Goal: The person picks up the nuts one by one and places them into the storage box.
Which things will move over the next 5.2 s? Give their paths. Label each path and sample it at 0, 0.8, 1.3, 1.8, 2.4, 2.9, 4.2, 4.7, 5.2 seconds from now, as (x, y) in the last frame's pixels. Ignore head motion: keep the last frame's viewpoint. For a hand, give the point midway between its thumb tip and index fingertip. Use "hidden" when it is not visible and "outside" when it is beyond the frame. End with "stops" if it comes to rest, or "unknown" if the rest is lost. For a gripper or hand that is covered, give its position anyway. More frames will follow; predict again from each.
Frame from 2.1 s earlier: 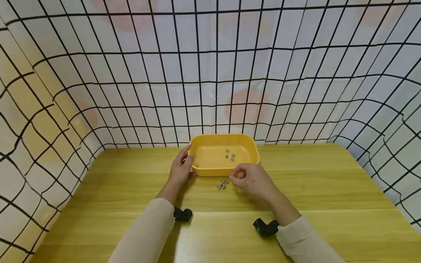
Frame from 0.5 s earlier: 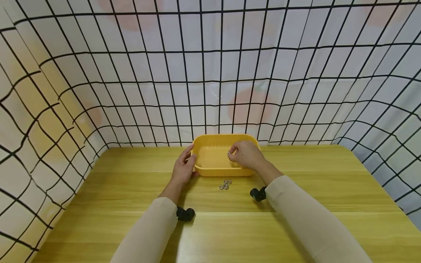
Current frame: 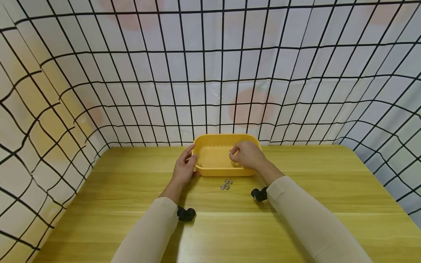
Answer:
small silver hex nut: (227, 187) (227, 187) (227, 187) (227, 187) (227, 187) (226, 188) (226, 183) (229, 169) (227, 158)
right hand: (233, 156) (232, 154) (228, 164) (232, 186) (230, 189) (227, 190) (230, 187) (232, 172) (231, 162)

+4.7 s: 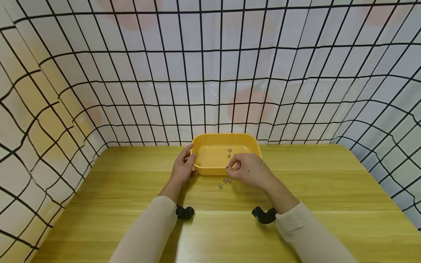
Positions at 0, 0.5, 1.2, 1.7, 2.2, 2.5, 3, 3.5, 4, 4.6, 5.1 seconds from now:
small silver hex nut: (228, 168) (226, 157) (220, 150) (221, 147) (218, 147) (218, 147) (209, 152) stops
right hand: (231, 171) (229, 161) (225, 153) (224, 149) (223, 149) (223, 150) (223, 148) (222, 148) (218, 148) (223, 153) (228, 172)

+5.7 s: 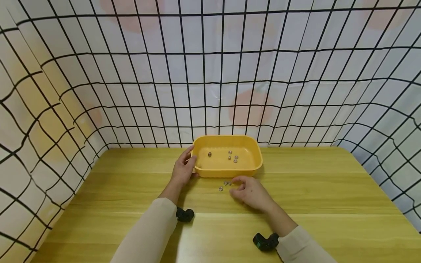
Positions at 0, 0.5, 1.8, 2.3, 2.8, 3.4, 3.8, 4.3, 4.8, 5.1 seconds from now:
small silver hex nut: (229, 183) (228, 185) (226, 184) (226, 172) (224, 159) (221, 154) (219, 154) (213, 154) (210, 154) (213, 164)
right hand: (233, 187) (229, 187) (228, 188) (229, 174) (227, 160) (223, 155) (221, 155) (217, 155) (213, 156) (212, 154)

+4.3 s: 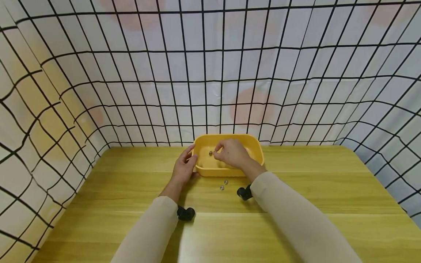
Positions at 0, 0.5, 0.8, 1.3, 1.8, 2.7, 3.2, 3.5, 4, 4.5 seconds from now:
small silver hex nut: (214, 153) (211, 153) (214, 163) stops
right hand: (218, 154) (214, 155) (213, 153) (214, 151) (212, 151) (221, 172) (227, 188) (228, 192) (225, 190) (223, 190)

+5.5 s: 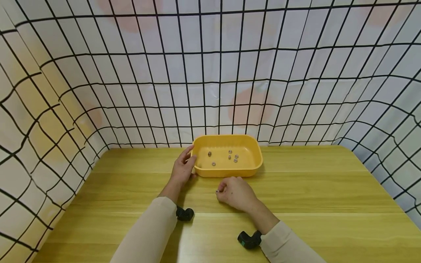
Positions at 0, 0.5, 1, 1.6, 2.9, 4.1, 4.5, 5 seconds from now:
small silver hex nut: (218, 191) (219, 189) (224, 184) (233, 169) (225, 151) (213, 160) stops
right hand: (221, 193) (221, 191) (227, 188) (236, 171) (228, 153) (224, 151) (222, 151) (221, 156)

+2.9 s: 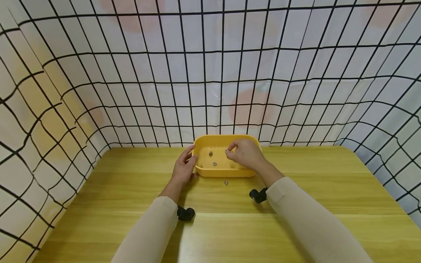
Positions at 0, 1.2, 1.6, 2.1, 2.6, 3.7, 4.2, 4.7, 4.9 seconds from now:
small silver hex nut: (226, 151) (214, 160) stops
right hand: (229, 153) (225, 151) (223, 150) (222, 156) (223, 171) (227, 187) (222, 187) (227, 186) (231, 187)

